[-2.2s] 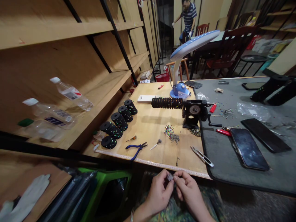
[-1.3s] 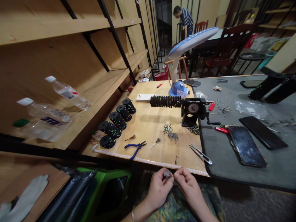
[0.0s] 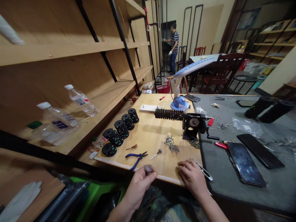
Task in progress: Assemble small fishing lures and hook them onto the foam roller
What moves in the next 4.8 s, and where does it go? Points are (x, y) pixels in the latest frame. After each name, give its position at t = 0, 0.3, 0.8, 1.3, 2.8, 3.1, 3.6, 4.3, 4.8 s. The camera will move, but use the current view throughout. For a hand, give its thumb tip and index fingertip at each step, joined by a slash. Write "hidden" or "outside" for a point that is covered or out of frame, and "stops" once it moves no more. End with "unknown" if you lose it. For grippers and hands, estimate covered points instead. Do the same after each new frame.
silver thread snips: (205, 172) (205, 172) (200, 167) (202, 170) (197, 166) (195, 165) (197, 177) (190, 177) (196, 177)
small grey bundle of lure parts: (148, 169) (154, 169) (154, 164) (154, 167) (152, 143) stops
left hand: (157, 172)/(154, 174) (164, 173)/(161, 176) (164, 168)/(160, 171) (162, 170)/(161, 174) (189, 174)/(183, 179) (182, 176)/(177, 180) (181, 176)/(176, 181) (184, 179)/(178, 184) (184, 178)/(178, 182)
right hand: (180, 169)/(177, 169) (177, 177)/(174, 165) (197, 168)/(197, 163) (165, 177)/(161, 167) (201, 166)/(197, 167) (201, 172)/(197, 169) (201, 181)/(198, 178) (194, 182)/(191, 186) (200, 181)/(197, 182)

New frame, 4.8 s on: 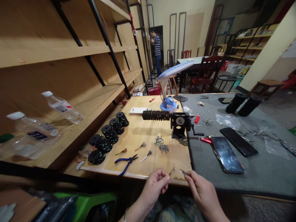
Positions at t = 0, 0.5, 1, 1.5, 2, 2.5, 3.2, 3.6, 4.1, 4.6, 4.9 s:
silver thread snips: (184, 173) (201, 167) stops
small beaded lure on fishing line: (173, 171) hidden hidden hidden hidden hidden hidden hidden hidden hidden (157, 178)
left hand: (171, 174)/(167, 180) (161, 169)/(160, 171) (138, 166)/(139, 171) (128, 190)/(135, 183) (138, 190)/(138, 174) (139, 193)/(138, 175) (138, 194)/(138, 175) (137, 193)/(139, 175) (137, 192)/(139, 175) (149, 180)/(152, 171) (154, 177)/(156, 182)
right hand: (187, 176)/(185, 178) (170, 171)/(168, 162) (152, 174)/(153, 180) (144, 174)/(145, 180) (142, 172)/(144, 176) (143, 172)/(145, 177) (149, 174)/(151, 179) (159, 174)/(160, 178) (163, 176)/(162, 182) (161, 175)/(161, 180) (159, 176)/(160, 182)

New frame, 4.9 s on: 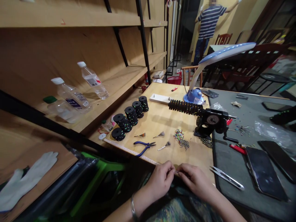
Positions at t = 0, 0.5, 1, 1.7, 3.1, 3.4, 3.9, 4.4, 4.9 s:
small beaded lure on fishing line: (177, 173) (178, 173) (178, 173) hidden hidden hidden (178, 167) (179, 167) hidden
left hand: (174, 171)/(175, 176) (174, 171)/(174, 176) (175, 170)/(174, 176) (173, 165)/(172, 173) (176, 170)/(179, 175) (175, 169)/(178, 173) (172, 168)/(177, 167) (178, 174)/(181, 167) (176, 169)/(176, 172)
right hand: (179, 172)/(179, 178) (181, 172)/(183, 177) (181, 172)/(184, 179) (183, 171)/(184, 173) (181, 169)/(184, 178) (181, 169)/(180, 175) (182, 168)/(182, 175) (180, 169)/(182, 176) (185, 171)/(184, 173)

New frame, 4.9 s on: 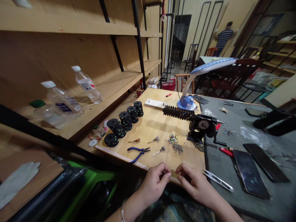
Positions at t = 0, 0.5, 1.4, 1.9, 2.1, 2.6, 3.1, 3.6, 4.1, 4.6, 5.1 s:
right hand: (178, 176)/(178, 178) (183, 175)/(185, 181) (178, 173)/(179, 180) (176, 176)/(172, 169) (173, 175)/(171, 177) (177, 176)/(174, 175) (181, 171)/(180, 176) (177, 176)/(173, 172) (179, 173)/(181, 180) (178, 176)/(172, 171) (178, 176)/(178, 181)

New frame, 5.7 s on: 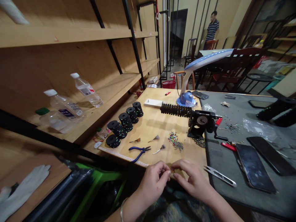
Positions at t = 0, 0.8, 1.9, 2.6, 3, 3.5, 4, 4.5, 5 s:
left hand: (169, 170)/(170, 175) (169, 170)/(170, 175) (170, 173)/(171, 176) (170, 172)/(170, 173) (170, 174)/(170, 175) (170, 174)/(170, 173) (169, 178)/(172, 170) (166, 173)/(166, 179) (171, 171)/(169, 178)
right hand: (176, 173)/(172, 172) (178, 170)/(179, 176) (176, 171)/(177, 175) (178, 172)/(176, 171) (174, 172)/(175, 177) (175, 172)/(176, 177) (175, 179)/(173, 175) (176, 175)/(177, 181) (178, 175)/(177, 182)

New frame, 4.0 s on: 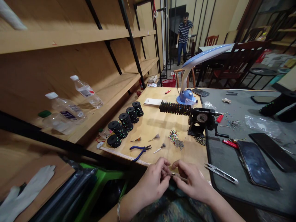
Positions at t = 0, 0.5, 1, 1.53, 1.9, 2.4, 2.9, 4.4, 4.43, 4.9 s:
left hand: (168, 177)/(171, 168) (165, 171)/(166, 177) (170, 169)/(168, 177) (171, 167)/(168, 174) (170, 167)/(168, 174) (171, 168)/(169, 174) (167, 163)/(163, 170) unknown
right hand: (175, 177)/(173, 173) (176, 173)/(177, 179) (178, 173)/(177, 180) (179, 173)/(179, 178) (174, 173)/(172, 173) (175, 171)/(175, 177) (179, 165)/(176, 170) (216, 137)/(216, 134) (222, 137)/(222, 133) (227, 138)/(223, 136)

